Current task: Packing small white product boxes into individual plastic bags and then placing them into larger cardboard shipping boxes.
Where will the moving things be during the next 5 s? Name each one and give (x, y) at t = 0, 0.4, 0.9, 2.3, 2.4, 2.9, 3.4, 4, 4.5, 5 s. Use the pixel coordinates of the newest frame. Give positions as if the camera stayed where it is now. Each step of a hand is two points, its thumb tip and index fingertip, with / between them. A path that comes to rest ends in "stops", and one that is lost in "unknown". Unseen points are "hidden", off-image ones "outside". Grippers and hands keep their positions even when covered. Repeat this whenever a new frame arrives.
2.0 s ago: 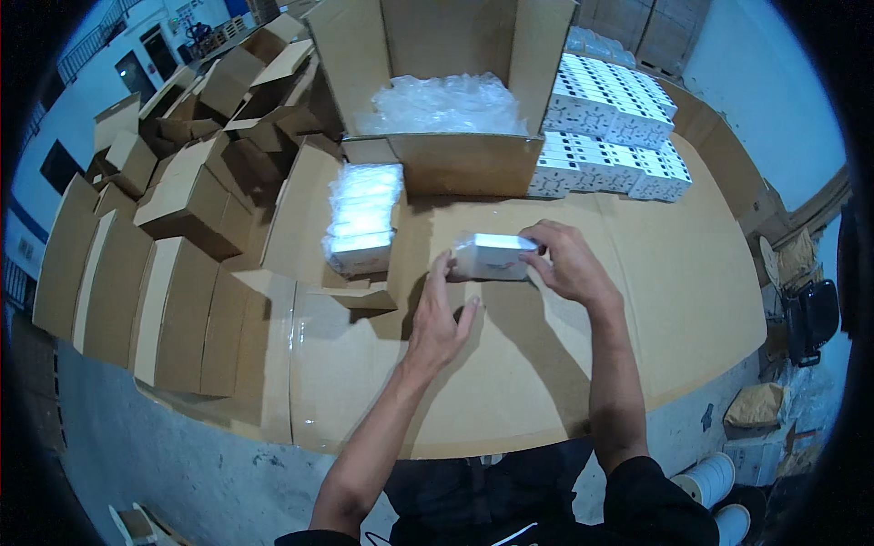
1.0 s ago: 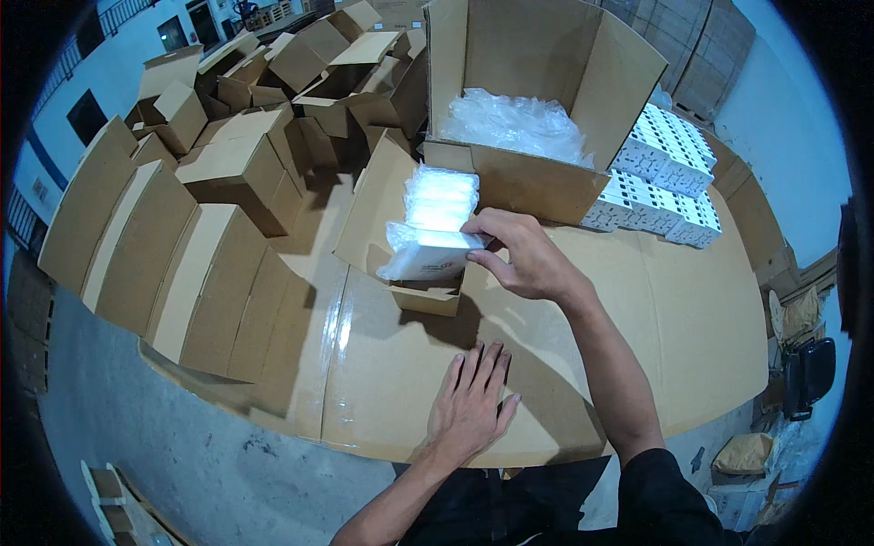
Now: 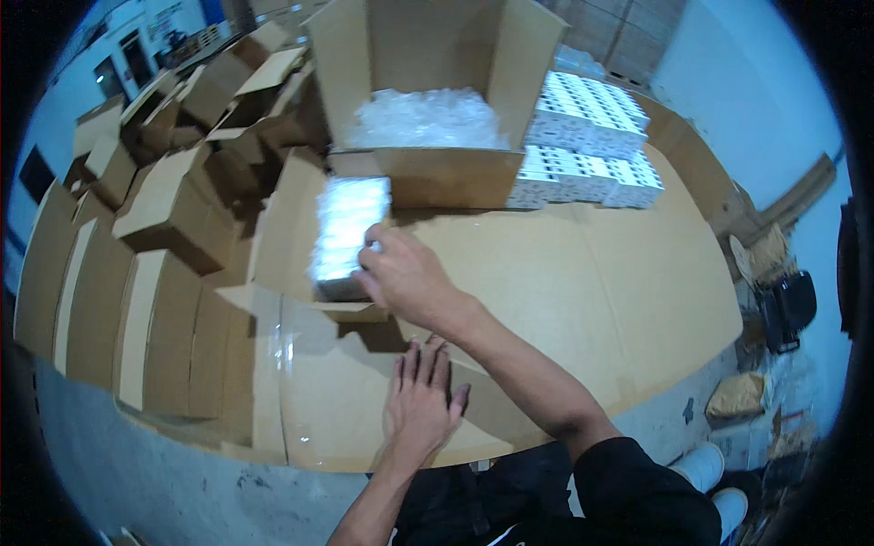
small white product box: (530, 194) (530, 194) (529, 192) (471, 245) (472, 246) (475, 249) (483, 243) stops
clear plastic bag: hidden hidden hidden hidden hidden hidden hidden hidden (421, 89) (491, 254)
left hand: (467, 389)/(444, 350) (466, 347)/(446, 301) unknown
right hand: (362, 277)/(366, 260) (488, 236)/(490, 213) (541, 204)/(551, 177) (490, 262)/(499, 254) (491, 263)/(500, 254) (497, 270)/(502, 250) (513, 271)/(515, 243) (510, 273)/(510, 248) (515, 265)/(518, 243) (515, 259)/(507, 245)

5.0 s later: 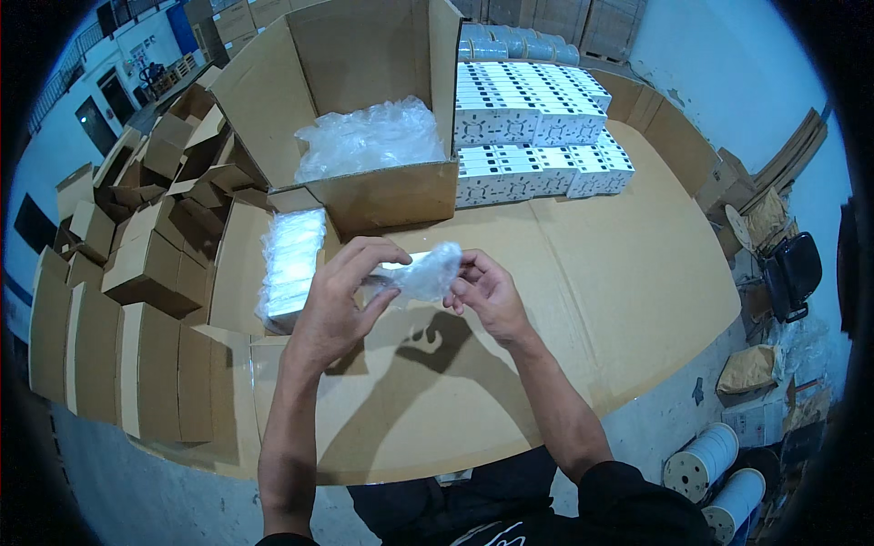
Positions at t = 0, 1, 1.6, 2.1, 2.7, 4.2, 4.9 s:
clear plastic bag: (421, 276) (413, 301) (427, 309) (415, 324) (424, 312) (423, 330) (436, 322)
left hand: (394, 291)/(402, 258) (401, 312)/(385, 283) (393, 330)/(383, 270) (376, 301)/(362, 287) (395, 296)/(401, 300) (377, 296)/(386, 294) (434, 330)/(426, 320)
right hand: (451, 277)/(446, 261) (431, 306)/(429, 271) (450, 282)/(445, 276) (444, 289)/(442, 290) (449, 273)/(449, 276) (449, 294)/(444, 298) (501, 257)/(490, 256)

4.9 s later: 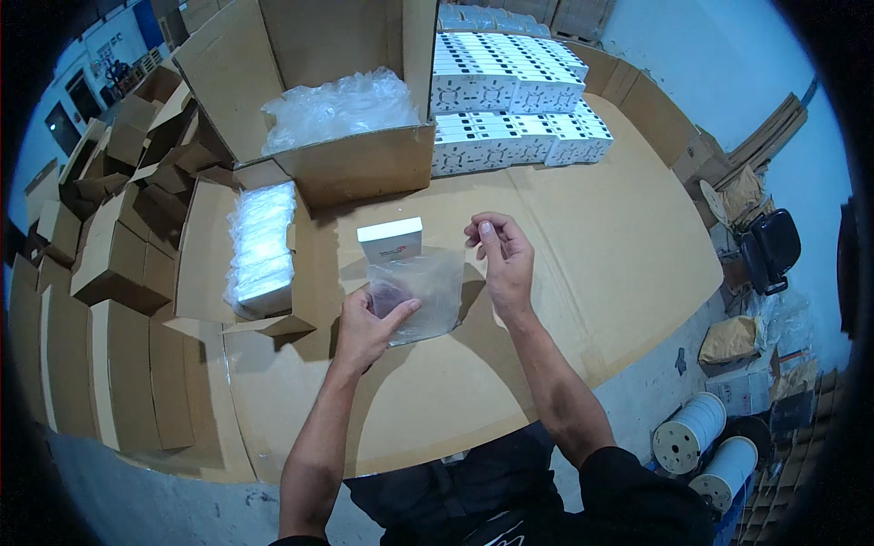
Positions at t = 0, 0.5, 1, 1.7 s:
right hand: (484, 223)/(472, 222) (437, 269)/(437, 257) (438, 267)/(438, 257) (422, 284)/(417, 277)

